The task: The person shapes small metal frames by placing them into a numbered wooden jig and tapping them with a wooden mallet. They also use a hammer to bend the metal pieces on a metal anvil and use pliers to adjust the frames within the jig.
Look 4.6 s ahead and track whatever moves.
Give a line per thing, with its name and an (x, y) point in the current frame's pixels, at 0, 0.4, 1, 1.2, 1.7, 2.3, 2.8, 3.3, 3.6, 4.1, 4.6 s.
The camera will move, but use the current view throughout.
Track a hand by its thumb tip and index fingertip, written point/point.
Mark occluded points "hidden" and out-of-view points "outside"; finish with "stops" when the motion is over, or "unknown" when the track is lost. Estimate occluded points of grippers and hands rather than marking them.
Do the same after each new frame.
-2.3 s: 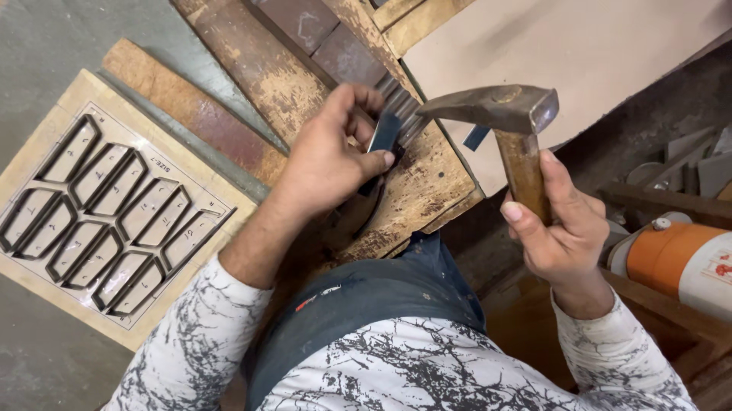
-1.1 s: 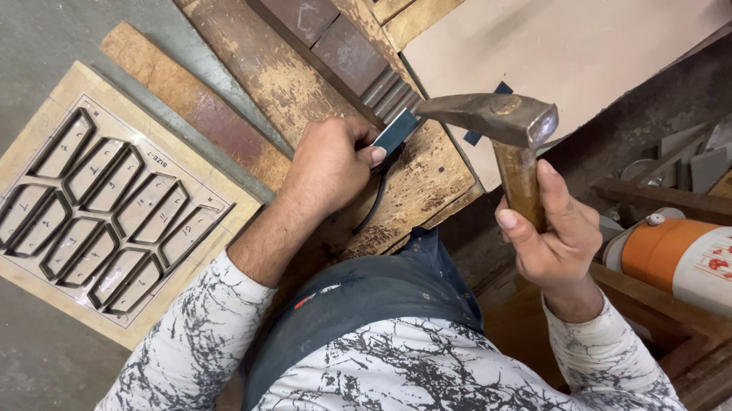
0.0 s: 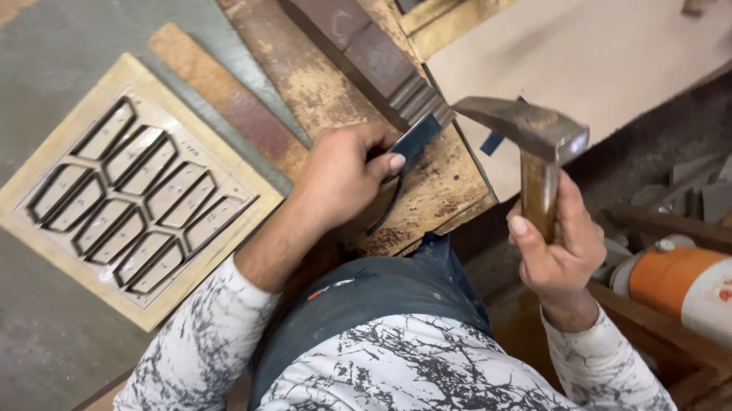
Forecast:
metal hammer with wooden handle: (538, 154) (342, 219) (265, 182) (279, 167) (283, 187) stops
blue steel strip: (412, 144) (156, 244) (119, 314) (106, 324) (101, 348) stops
dark steel strip: (183, 196) (183, 196) (183, 196) (183, 196) (183, 196) (183, 196) (183, 196) (179, 221) (167, 228) (284, 70) (203, 211)
black pliers: (387, 208) (387, 208) (387, 208) (387, 208) (379, 207) (351, 216) (123, 240) (88, 276) (46, 299) (125, 152) (133, 164)
left hand: (403, 158)/(393, 148) (170, 260)/(163, 250) (138, 317)/(120, 312) (127, 329)/(94, 326) (230, 278)/(184, 258) (234, 282)/(181, 259) (245, 281)/(147, 244) (238, 280)/(146, 244) (234, 282)/(143, 246) (232, 280)/(126, 244) (189, 249)/(179, 262)
right hand: (519, 215)/(558, 165) (436, 220)/(432, 197) (372, 177)/(373, 139) (386, 167)/(380, 131) (408, 213)/(384, 200) (378, 228)/(372, 209) (201, 219)/(159, 204) (157, 244)/(145, 249) (143, 252)/(118, 261) (321, 152)/(312, 120) (317, 59)/(304, 27)

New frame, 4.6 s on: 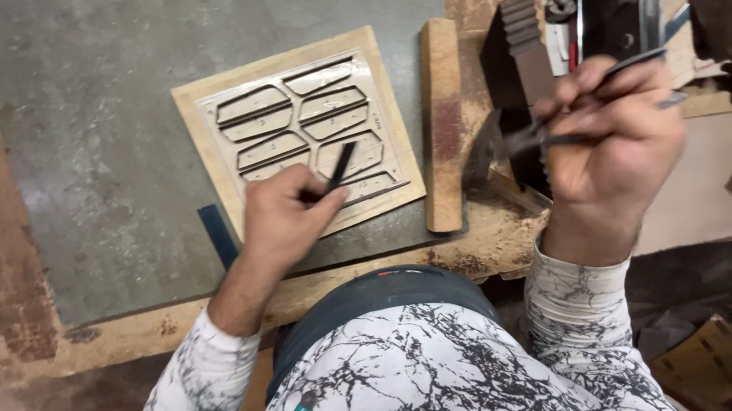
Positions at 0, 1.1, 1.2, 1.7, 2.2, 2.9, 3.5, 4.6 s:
dark steel strip: (341, 167) (348, 152) (345, 153) (343, 153) (342, 154) (327, 160) (328, 151) (328, 151)
black pliers: (583, 114) (473, 228) stops
long wooden block with red stain: (444, 123) (444, 123) (426, 124) (444, 124) (443, 149) (386, 165) (358, 210) (305, 239)
left hand: (344, 189)/(326, 195) (315, 171)/(330, 155) (313, 171)/(330, 155) (316, 170)/(330, 153) (314, 172)/(332, 157) (295, 184)/(319, 148) (333, 213)/(300, 164) (327, 212)/(300, 170)
right hand: (588, 113)/(619, 94) (424, 155)/(455, 113) (413, 150)/(459, 97) (460, 134)/(457, 102) (458, 184)/(517, 106) (396, 195)/(438, 118) (408, 209)/(447, 122) (358, 215)/(357, 140)

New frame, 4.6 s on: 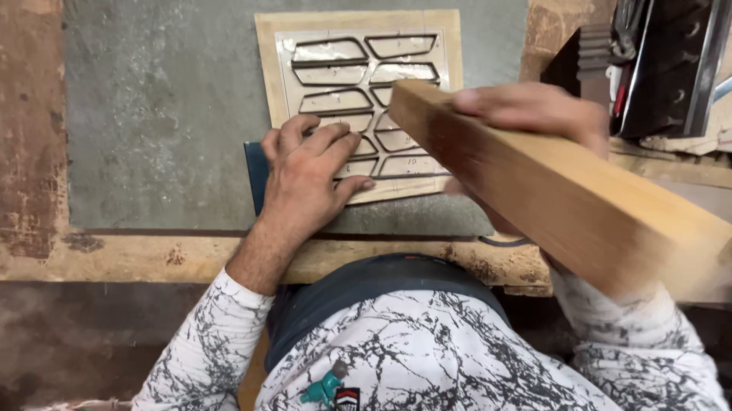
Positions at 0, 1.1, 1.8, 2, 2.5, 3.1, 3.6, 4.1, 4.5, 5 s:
blue steel strip: (256, 175) (256, 175) (256, 175) (256, 175) (256, 175) (256, 175) (248, 165) (240, 157) (233, 156) (346, 148)
long wooden block with red stain: (532, 177) (594, 95) (531, 146) (534, 182) (518, 178) (543, 150) (583, 143) (592, 167) (589, 166) (606, 182)
left hand: (370, 189)/(356, 141) (370, 189)/(352, 139) (370, 192)/(353, 143) (371, 189)/(354, 141) (366, 185)/(351, 140) (367, 184)/(351, 134) (323, 170)/(300, 125) (259, 177)/(223, 159) (240, 174)/(212, 152) (323, 171)/(323, 141)
right hand: (447, 191)/(481, 116) (490, 126)/(561, 63) (452, 170)/(510, 97) (437, 178)/(486, 110) (426, 191)/(461, 104) (435, 161)/(492, 88) (536, 165)/(614, 99) (561, 184)/(619, 151) (554, 180)/(601, 153) (545, 188)/(601, 155)

